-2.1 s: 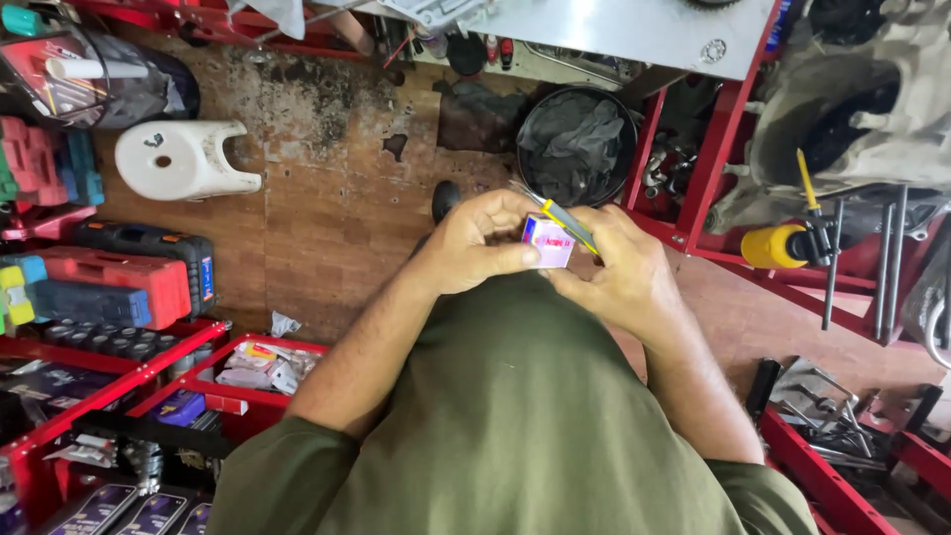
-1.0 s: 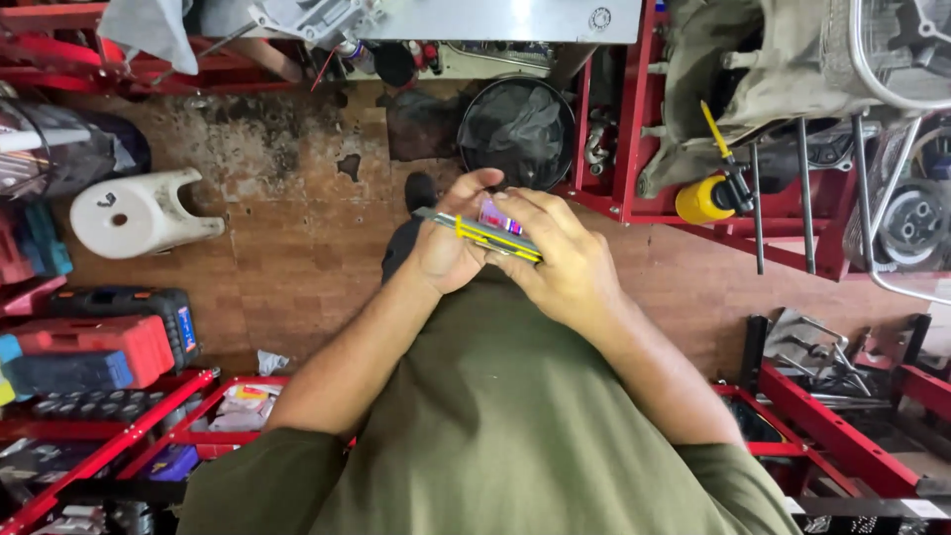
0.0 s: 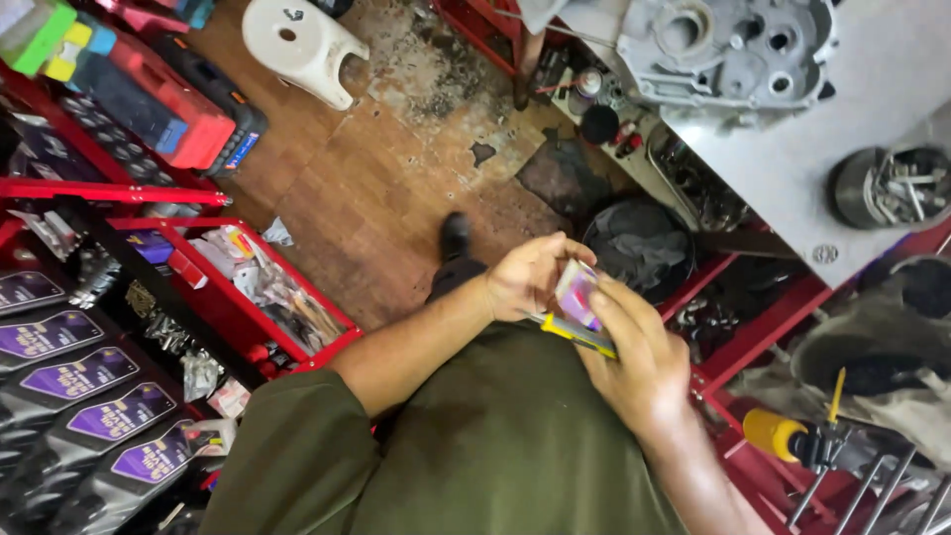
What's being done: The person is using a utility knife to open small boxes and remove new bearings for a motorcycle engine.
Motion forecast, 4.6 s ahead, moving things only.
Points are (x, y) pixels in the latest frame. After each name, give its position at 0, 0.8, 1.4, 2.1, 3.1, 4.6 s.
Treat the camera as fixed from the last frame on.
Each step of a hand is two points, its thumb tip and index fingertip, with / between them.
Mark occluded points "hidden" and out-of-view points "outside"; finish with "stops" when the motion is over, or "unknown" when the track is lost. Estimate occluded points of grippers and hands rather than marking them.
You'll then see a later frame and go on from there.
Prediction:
yellow utility knife: (571, 331) (212, 52) outside outside outside outside
small blue and pink bearing box: (580, 294) (278, 126) (121, 35) outside outside outside
left hand: (564, 237)/(591, 258) (204, 122)/(188, 100) (6, 7)/outside outside outside outside
right hand: (573, 321)/(594, 296) (211, 109)/(205, 62) outside outside outside outside

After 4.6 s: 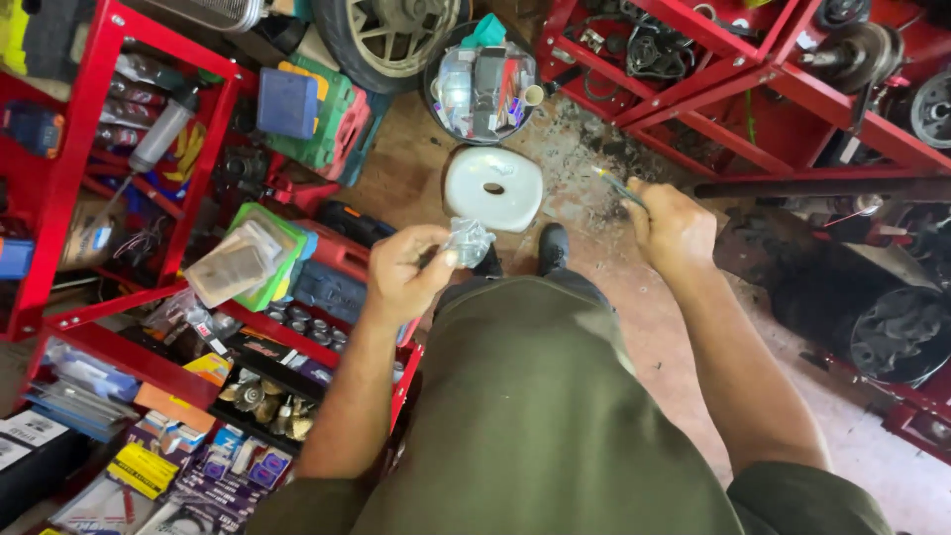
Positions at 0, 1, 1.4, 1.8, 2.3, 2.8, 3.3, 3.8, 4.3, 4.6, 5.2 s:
yellow utility knife: (621, 189) (603, 111) (597, 93) (561, 127) (544, 84) (556, 89) (686, 303) (743, 439) outside outside outside
larger steel ball bearing: (468, 242) (590, 127) (587, 119) (567, 138) (512, 185) (501, 195) (576, 234) (809, 350) outside outside outside
clear plastic bearing wrapper: (470, 238) (585, 132) (584, 124) (568, 137) (527, 88) hidden hidden hidden hidden hidden hidden
left hand: (451, 253)/(448, 237) (560, 109)/(566, 107) (564, 141)/(549, 112) (562, 139)/(555, 131) (508, 199)/(502, 192) (497, 207)/(487, 204) (562, 239)/(559, 231) (789, 338)/(784, 332) outside outside outside
right hand: (627, 199)/(632, 185) (589, 139)/(593, 129) (585, 128)/(586, 123) (568, 158)/(568, 149) (531, 103)/(543, 101) (542, 112)/(560, 108) (673, 314)/(682, 321) (730, 438)/(724, 444) (803, 534)/outside outside outside

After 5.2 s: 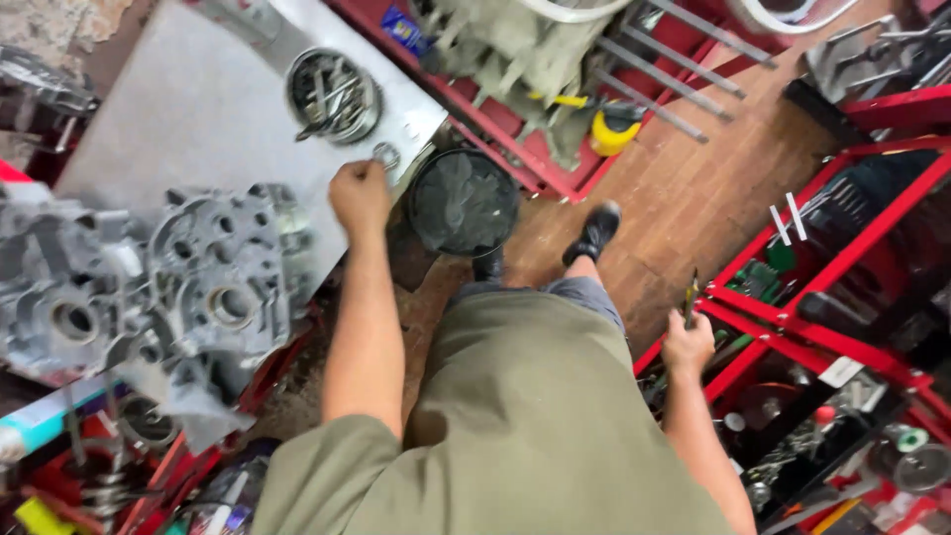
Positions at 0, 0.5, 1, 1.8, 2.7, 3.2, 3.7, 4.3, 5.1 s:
yellow utility knife: (691, 300) (911, 9) outside (817, 46) (606, 286) (589, 197) (573, 189) (550, 216) (516, 207)
small blue and pink bearing box: hidden outside outside (762, 109) (529, 344) (530, 285) (528, 269) (521, 278) (481, 250)
left hand: (375, 164)/(373, 164) (502, 223)/(491, 233) (554, 261)/(535, 272) (785, 136)/(752, 82) (511, 356)/(512, 353) (531, 313)/(511, 300) (519, 291)/(512, 283) (499, 299)/(505, 288) (478, 270)/(469, 261)
right hand: (674, 310)/(684, 311) (876, 18)/(901, 11) outside (770, 114)/(754, 98) (560, 326)/(551, 311) (556, 256)/(550, 242) (545, 252)/(537, 234) (540, 268)/(527, 252) (515, 253)/(501, 235)

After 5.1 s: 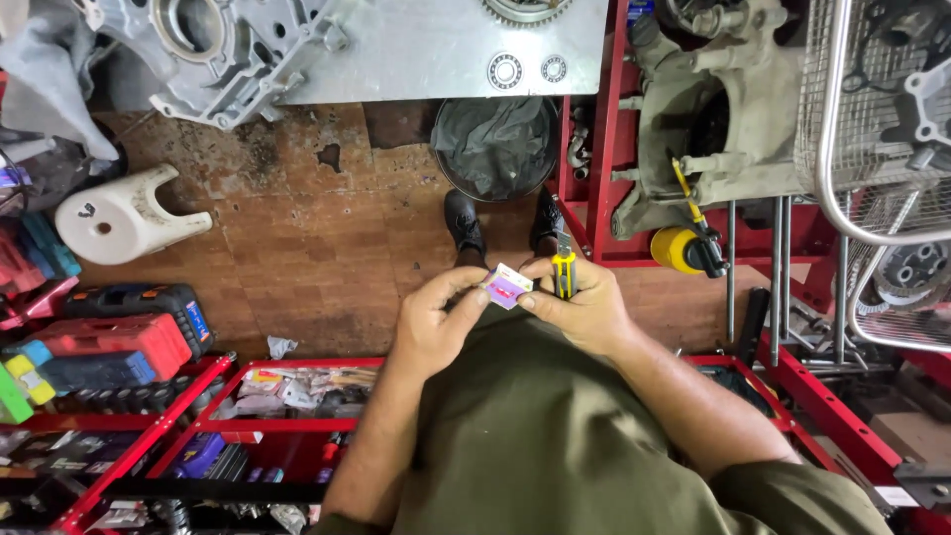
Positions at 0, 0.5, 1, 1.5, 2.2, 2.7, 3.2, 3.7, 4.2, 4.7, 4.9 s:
yellow utility knife: (563, 267) (566, 272) (566, 293) (556, 323) (520, 355) (577, 325) (515, 327) (463, 381) (354, 411) (451, 264) (501, 217)
small blue and pink bearing box: (507, 285) (413, 280) (462, 328) (491, 310) (475, 345) (474, 367) (505, 320) (477, 329) (395, 342) (419, 281) (464, 230)
small steel ball bearing: hidden hidden hidden hidden hidden hidden hidden hidden hidden (384, 284) (379, 261)
left hand: (484, 291)/(484, 272) (414, 278)/(432, 269) (452, 323)/(469, 304) (471, 317)/(467, 291) (475, 353)/(463, 343) (463, 371)/(459, 364) (493, 322)/(482, 310) (479, 319)/(475, 297) (380, 280)/(420, 272) (375, 295)/(373, 266) (375, 280)/(361, 241)
right hand: (523, 300)/(527, 274) (525, 305)/(531, 272) (525, 324)/(531, 292) (555, 338)/(552, 303) (556, 367)/(541, 342) (604, 342)/(597, 314) (512, 344)/(524, 317) (473, 388)/(457, 351) (384, 394)/(357, 364) (434, 304)/(429, 248) (477, 256)/(484, 199)

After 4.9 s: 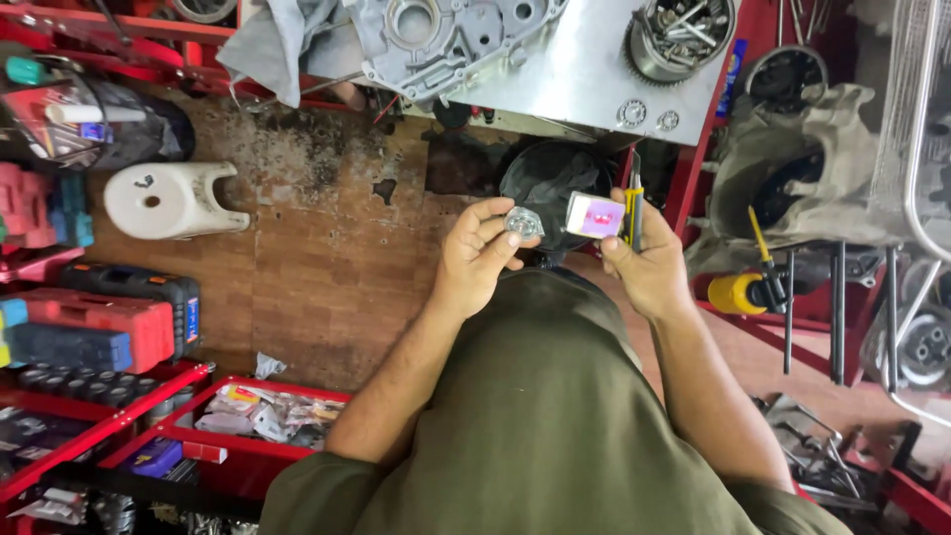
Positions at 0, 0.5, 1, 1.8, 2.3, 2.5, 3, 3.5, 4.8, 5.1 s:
yellow utility knife: (633, 208) (640, 210) (536, 147) (396, 252) (352, 237) (209, 242) outside outside outside outside
small blue and pink bearing box: (596, 215) (610, 211) (506, 148) (407, 242) (360, 232) (202, 257) outside outside outside hidden
small steel ball bearing: (523, 224) (528, 174) (430, 148) (335, 233) (239, 314) (130, 304) outside outside outside outside
left hand: (516, 239)/(509, 205) (519, 184)/(516, 165) (426, 146)/(430, 140) (332, 229)/(332, 228) (237, 310)/(241, 310) (131, 306)/(122, 300) outside outside outside outside
right hand: (607, 236)/(616, 195) (617, 233)/(636, 193) (507, 166)/(535, 134) (409, 263)/(408, 225) (357, 255)/(369, 228) (212, 272)/(213, 242) outside outside outside outside

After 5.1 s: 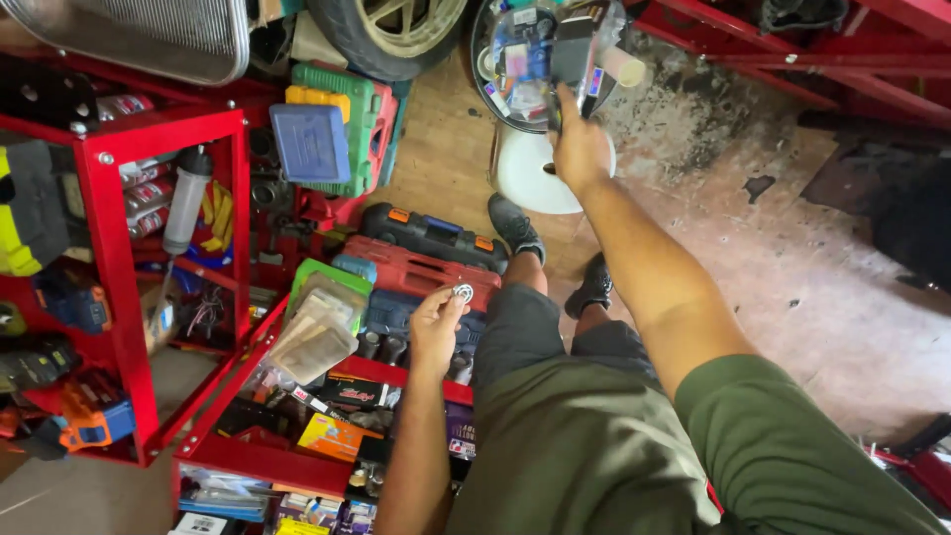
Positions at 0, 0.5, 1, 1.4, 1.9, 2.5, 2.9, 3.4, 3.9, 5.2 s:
yellow utility knife: (556, 107) (698, 298) (880, 440) (896, 477) outside outside outside outside outside outside
small steel ball bearing: (462, 293) (580, 313) outside outside outside outside outside outside outside hidden
left hand: (459, 299)/(460, 290) (578, 315)/(573, 303) outside/(950, 411) outside outside outside outside outside outside outside
right hand: (554, 136)/(561, 84) (694, 314)/(700, 308) (872, 448)/(866, 439) (895, 479)/(884, 470) outside outside outside outside outside outside

